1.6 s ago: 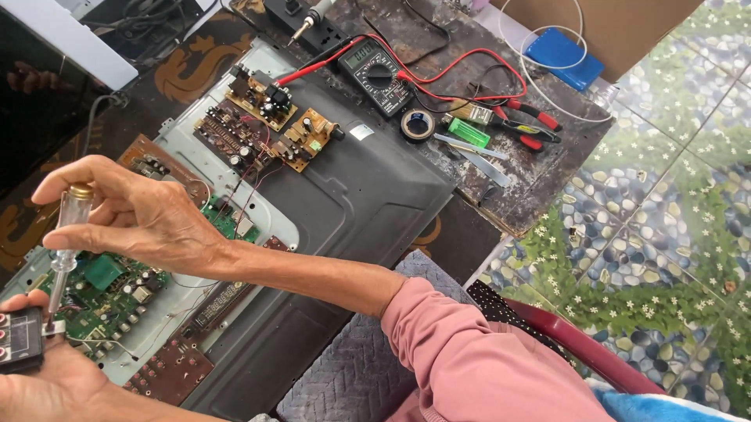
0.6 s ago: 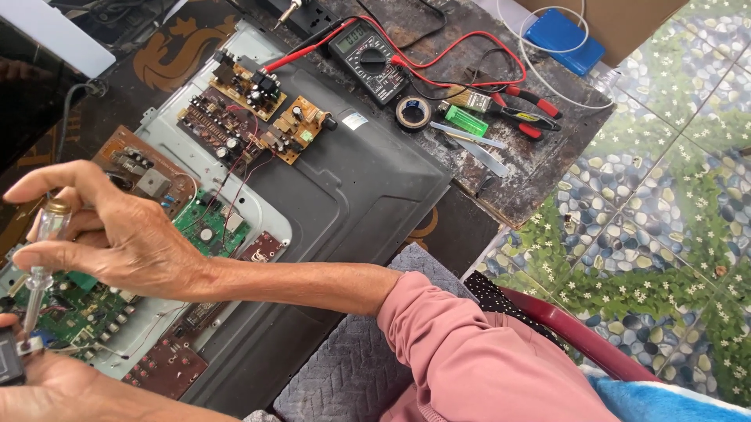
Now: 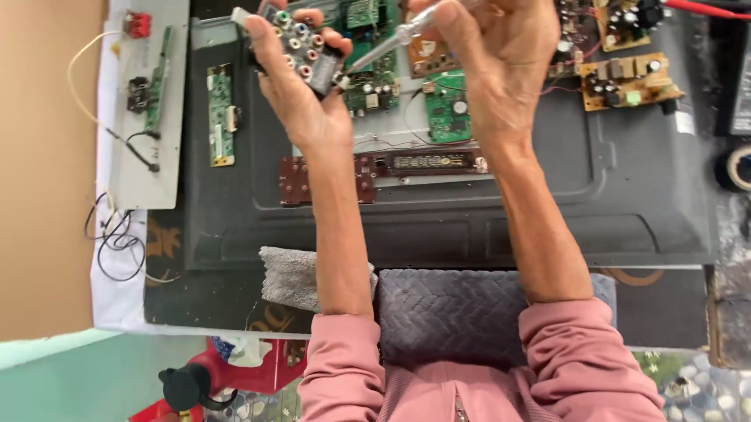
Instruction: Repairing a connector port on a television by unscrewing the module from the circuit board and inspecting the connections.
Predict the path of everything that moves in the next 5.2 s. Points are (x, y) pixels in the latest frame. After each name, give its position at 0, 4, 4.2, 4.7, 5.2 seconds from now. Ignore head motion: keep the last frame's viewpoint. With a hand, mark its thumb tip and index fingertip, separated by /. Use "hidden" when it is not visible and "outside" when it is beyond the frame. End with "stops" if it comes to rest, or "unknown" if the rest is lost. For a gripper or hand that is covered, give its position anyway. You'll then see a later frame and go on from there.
left hand: (265, 39)/(288, 9) (269, 28)/(309, 28) (265, 36)/(307, 17) (256, 38)/(302, 20) (253, 30)/(300, 25)
right hand: (462, 32)/outside (458, 13)/outside (456, 9)/outside (451, 16)/outside (437, 21)/outside

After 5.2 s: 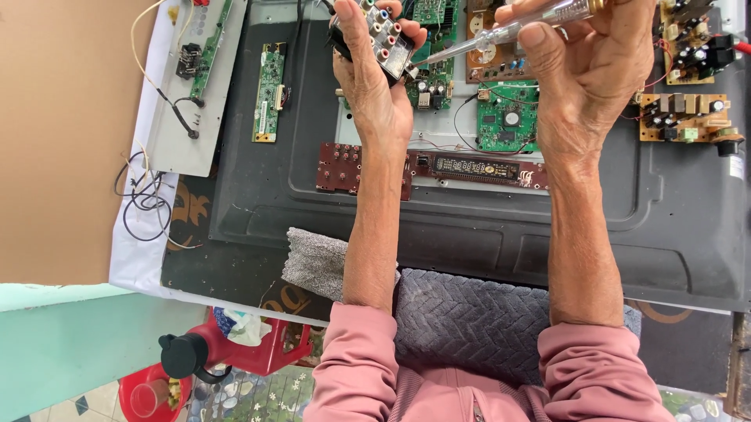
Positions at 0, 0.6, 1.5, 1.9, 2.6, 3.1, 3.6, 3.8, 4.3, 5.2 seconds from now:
clear-handled tester screwdriver: (507, 33) (523, 27) (529, 38) (577, 47) (592, 61) (449, 97) (444, 94) (441, 97) (438, 97) (426, 99)
black RCA connector module: (381, 40) (386, 34) (389, 42) (433, 49) (471, 69) (334, 43) (322, 44) stops
left hand: (344, 12)/(384, 14) (362, 27)/outside (359, 17)/(388, 8) (408, 31)/outside (442, 36)/(461, 20) (289, 52)/outside (270, 55)/outside (267, 61)/(339, 10) (263, 62)/(333, 15) (295, 54)/(316, 3)
right hand: (530, 26)/outside (560, 13)/outside (557, 32)/outside (689, 32)/outside outside/(655, 13) (454, 113)/(453, 92) (449, 99)/(449, 92) (445, 105)/(445, 94) (442, 102)/(443, 98) (431, 104)/(432, 101)

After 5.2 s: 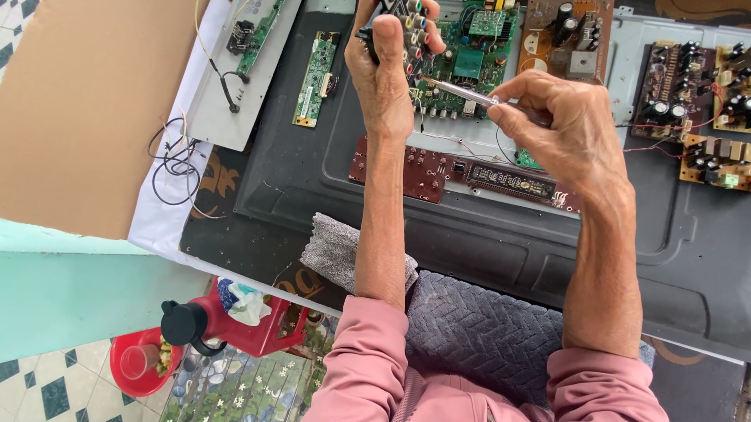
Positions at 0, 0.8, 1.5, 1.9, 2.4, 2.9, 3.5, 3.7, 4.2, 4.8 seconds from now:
clear-handled tester screwdriver: (488, 102) (470, 109) (480, 112) (483, 105) (481, 105) (480, 107) (482, 108) (479, 108) (475, 107) (527, 53)
black RCA connector module: (406, 35) (399, 42) (400, 47) (396, 47) (394, 49) (399, 49) (403, 47) (401, 49) (395, 53) (429, 29)
left hand: (384, 37)/outside (391, 16)/(414, 28) (387, 29)/(414, 10) (378, 27)/(408, 17) (378, 29)/(415, 38) (392, 23)/(416, 18) (396, 22)/(420, 31) (394, 19)/(418, 34) (371, 28)/(417, 50) (402, 35)/outside
right hand: (493, 107)/(493, 105) (466, 114)/(465, 97) (488, 117)/(476, 107) (488, 114)/(480, 102) (489, 113)/(480, 104) (490, 112)/(485, 120) (485, 110)/(470, 120) (480, 113)/(478, 109) (476, 118)/(477, 109) (490, 83)/(506, 86)

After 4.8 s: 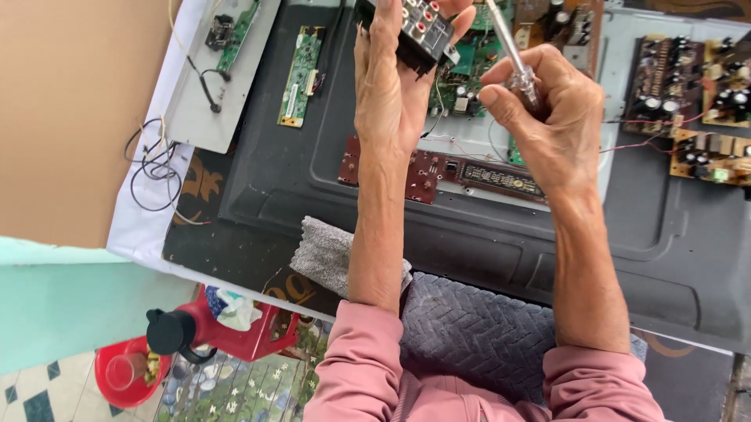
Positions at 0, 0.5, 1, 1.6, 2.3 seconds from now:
thin white and black wire: (440, 108) (467, 91) (464, 88) (470, 80) (475, 76)
right hand: (475, 84)/(491, 86) (472, 86)/(480, 90) (470, 84)/(472, 98) (474, 82)/(471, 95) (481, 74)/(487, 90)

